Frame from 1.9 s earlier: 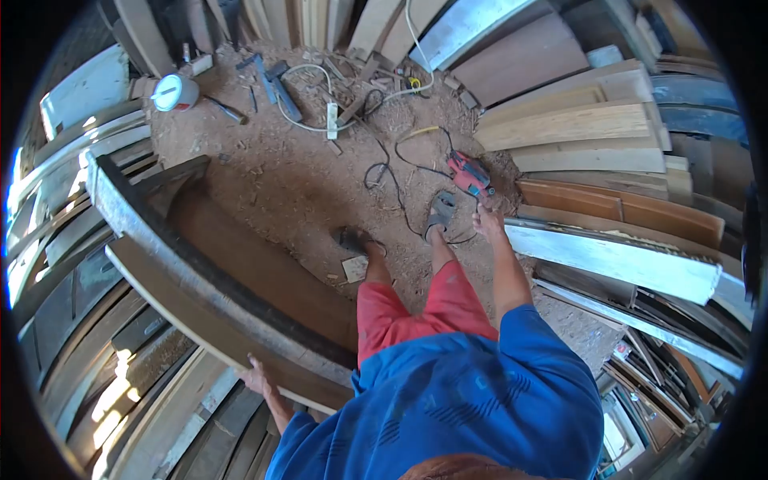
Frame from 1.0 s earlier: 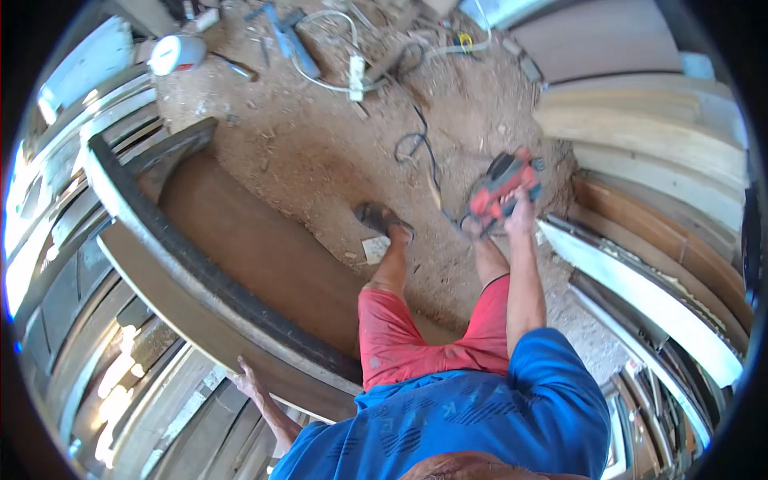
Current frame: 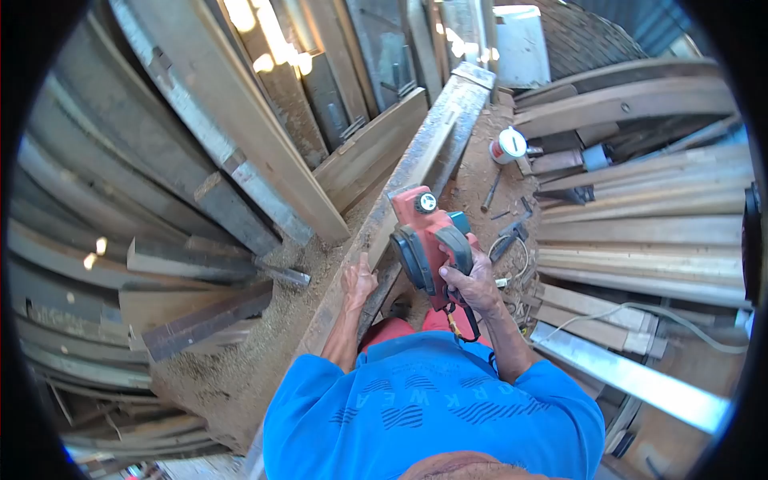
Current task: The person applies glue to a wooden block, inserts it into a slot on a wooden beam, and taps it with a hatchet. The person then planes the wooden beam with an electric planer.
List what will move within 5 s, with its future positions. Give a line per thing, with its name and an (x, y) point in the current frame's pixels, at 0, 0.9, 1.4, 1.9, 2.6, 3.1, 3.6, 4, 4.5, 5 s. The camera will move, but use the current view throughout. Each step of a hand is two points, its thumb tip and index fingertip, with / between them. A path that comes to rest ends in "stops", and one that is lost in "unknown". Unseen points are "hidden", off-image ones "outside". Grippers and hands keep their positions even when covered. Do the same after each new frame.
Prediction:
red electric planer: (428, 244) (318, 342) (291, 380) (301, 387) (264, 387) (306, 373) (281, 423) (264, 399) (300, 374) (288, 412)
left hand: (374, 269)/(365, 258) (331, 386)/(299, 387) (343, 386)/(316, 390) (416, 371)/(416, 375) (309, 386)/(311, 403) (348, 405)/(352, 412) (378, 383)/(383, 387) (319, 391)/(326, 397) (356, 376)/(358, 386) (384, 379)/(389, 385)
right hand: (443, 270)/(442, 250) (311, 356)/(323, 344) (283, 390)/(293, 382) (296, 392)/(302, 387) (257, 392)/(267, 386) (298, 380)/(307, 371) (276, 429)/(282, 421) (255, 402)/(267, 397) (291, 385)/(303, 371) (283, 422)/(291, 411)

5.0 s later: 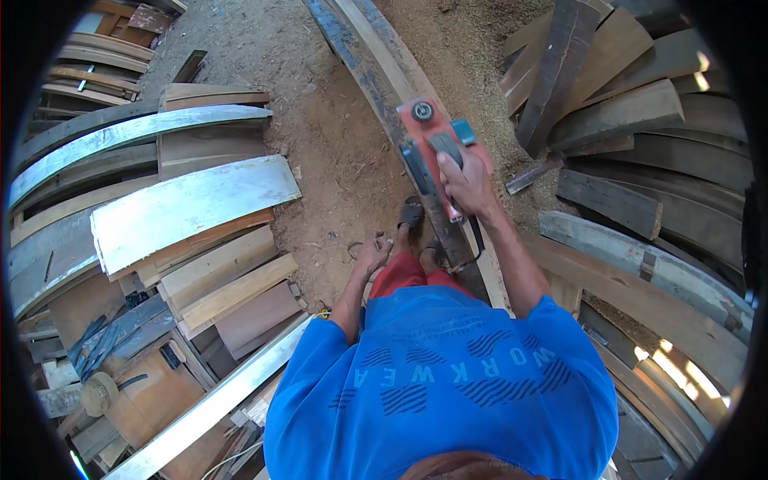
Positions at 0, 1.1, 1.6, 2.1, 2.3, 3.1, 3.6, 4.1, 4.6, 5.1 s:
red electric planer: (439, 152) (487, 220) (459, 198) (436, 116) (493, 134) (514, 200) (474, 218) (464, 152) (490, 210) (449, 165)
left hand: (391, 243)/(379, 235) (402, 138)/(376, 130) (369, 233)/(356, 227) (388, 207)/(366, 195) (439, 177)/(404, 152) (439, 143)/(406, 128) (407, 231)/(390, 215) (423, 222)/(399, 201) (420, 125)/(379, 105) (375, 186)/(357, 179)
right hand: (440, 154)/(441, 164) (496, 237)/(493, 244) (465, 213)/(468, 222) (459, 115)/(449, 124) (519, 145)/(502, 142) (526, 213)/(512, 213) (484, 232)/(481, 237) (484, 159)/(474, 164) (497, 228)/(494, 234) (453, 179)/(457, 191)

